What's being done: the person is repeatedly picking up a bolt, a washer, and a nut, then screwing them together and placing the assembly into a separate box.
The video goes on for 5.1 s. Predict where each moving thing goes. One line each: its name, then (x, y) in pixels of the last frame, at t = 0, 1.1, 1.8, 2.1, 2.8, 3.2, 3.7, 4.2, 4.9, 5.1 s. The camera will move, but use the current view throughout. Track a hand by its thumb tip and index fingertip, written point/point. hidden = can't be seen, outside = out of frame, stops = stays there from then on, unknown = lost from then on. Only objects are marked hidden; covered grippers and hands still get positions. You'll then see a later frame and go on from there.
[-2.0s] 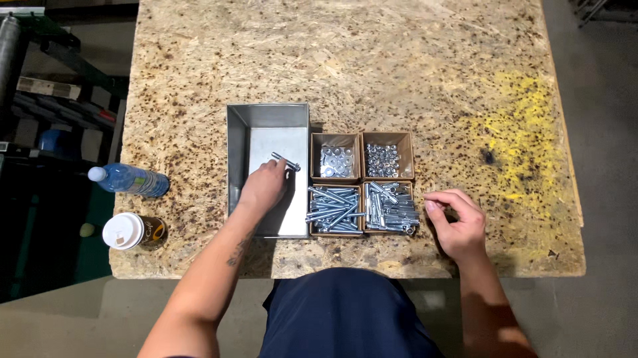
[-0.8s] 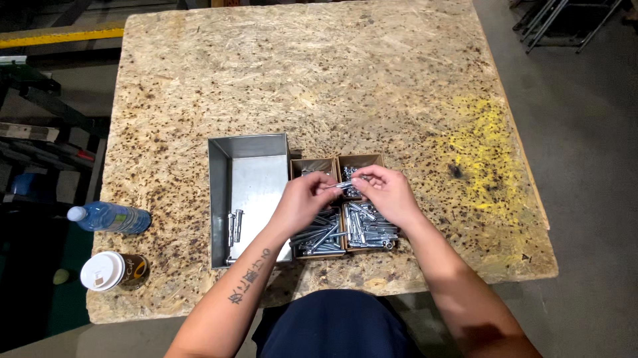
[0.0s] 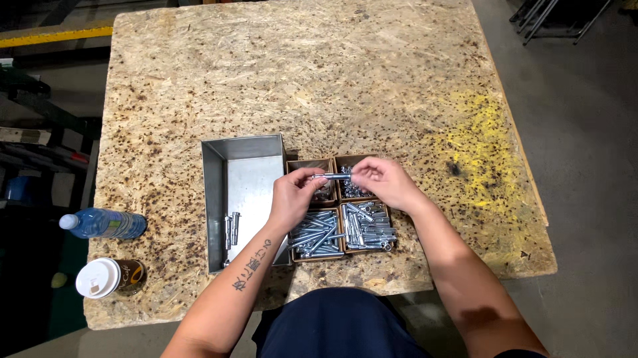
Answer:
steel anchor bolt: (332, 176) (336, 174) (282, 184) (318, 193) (302, 231) (305, 235) hidden hidden hidden hidden
steel anchor bolt: (227, 263) (227, 263) (227, 263) (227, 263) (227, 263) (227, 263) hidden hidden (277, 163) (323, 175)
left hand: (327, 180)/(324, 171) (327, 178)/(324, 170) (276, 189)/(272, 180) (311, 201)/(307, 189) (300, 235)/(303, 229) (304, 241)/(305, 234) (239, 223)/(239, 219) (246, 242)/(245, 244) (265, 172)/(267, 178) (305, 178)/(307, 173)
right hand: (357, 177)/(353, 176) (361, 173)/(357, 173) (321, 187)/(321, 158) (335, 199)/(332, 192) (382, 211)/(378, 200) (380, 211)/(377, 202) (393, 212)/(385, 197) (399, 209)/(392, 200) (372, 190)/(368, 187) (357, 166)/(354, 177)

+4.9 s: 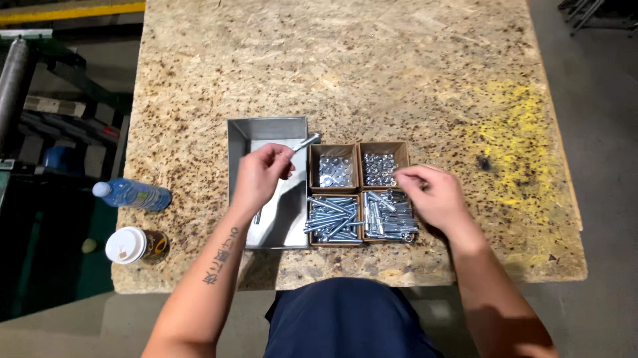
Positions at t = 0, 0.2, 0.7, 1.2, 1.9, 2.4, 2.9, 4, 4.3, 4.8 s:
steel anchor bolt: (304, 143) (351, 158) (360, 156) (362, 158) (330, 155) (355, 182) (322, 208) hidden hidden hidden
steel anchor bolt: (258, 216) (258, 216) (258, 216) (258, 216) (258, 216) (258, 216) (258, 216) (276, 175) (280, 164) (360, 171)
metal anchor sleeve: hidden hidden hidden hidden hidden (376, 185) (403, 217) hidden hidden hidden
left hand: (290, 153)/(292, 159) (330, 162)/(332, 157) (342, 158)/(342, 154) (343, 160)/(343, 155) (319, 156)/(319, 149) (349, 188)/(349, 175) (320, 212)/(321, 205) (256, 213)/(256, 214) (281, 174)/(274, 175) (360, 174)/(357, 166)
right hand: (399, 179)/(395, 175) (386, 152)/(381, 163) (384, 154)/(380, 156) (381, 166)/(381, 152) (408, 164)/(411, 149) (374, 190)/(373, 181) (408, 225)/(407, 215) (414, 215)/(413, 205) (412, 196)/(410, 189) (386, 158)/(382, 177)

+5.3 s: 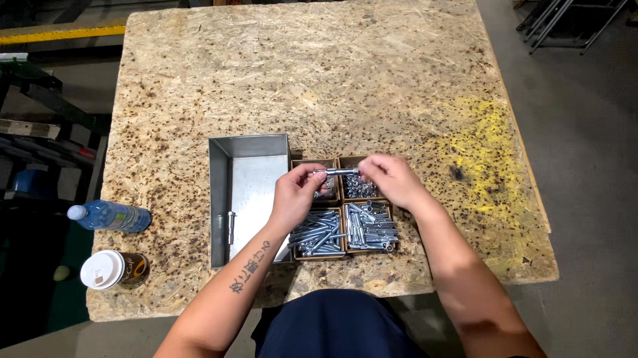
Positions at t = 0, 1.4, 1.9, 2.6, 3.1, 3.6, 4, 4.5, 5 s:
steel anchor bolt: (339, 172) (309, 176) (316, 210) (305, 222) hidden hidden hidden hidden hidden
steel anchor bolt: (231, 227) (231, 227) (231, 227) (231, 227) (231, 227) hidden hidden hidden (246, 197)
left hand: (322, 173)/(325, 169) (301, 184)/(304, 178) (307, 213)/(308, 203) (300, 227)/(303, 219) (271, 212)/(272, 204) (233, 212)/(234, 202) (242, 229)/(242, 229) (240, 226)/(240, 229) (253, 214)/(240, 216)
right hand: (368, 162)/(362, 174) (385, 187)/(379, 175) (386, 217)/(385, 210) (389, 225)/(387, 213) (394, 223)/(394, 208) (392, 225)/(391, 214) (395, 224)/(396, 212) (390, 227)/(392, 214) (382, 223)/(381, 216)

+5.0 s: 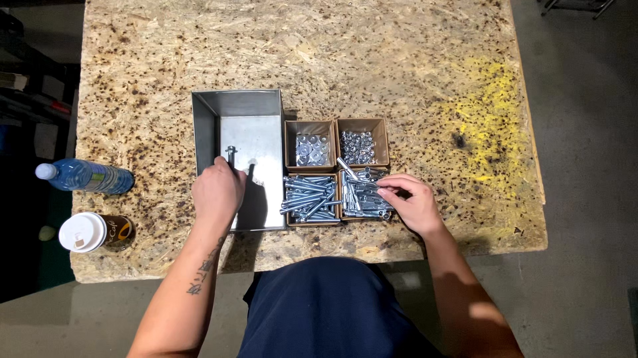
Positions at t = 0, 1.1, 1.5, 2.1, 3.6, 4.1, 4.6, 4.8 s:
steel anchor bolt: (231, 159) (259, 153) (256, 155) (255, 155) (228, 164) (229, 161) stops
left hand: (241, 178)/(227, 179) (257, 166)/(252, 168) (256, 168)/(249, 169) (255, 167)/(250, 169) (245, 176)/(241, 178) (245, 174)/(242, 176) stops
right hand: (379, 192)/(378, 184) (391, 198)/(393, 184) (394, 197)/(395, 187) (398, 195)/(400, 186) (345, 174)/(342, 171) (340, 180)/(338, 171) (344, 179)/(342, 169) (346, 168)/(343, 163)

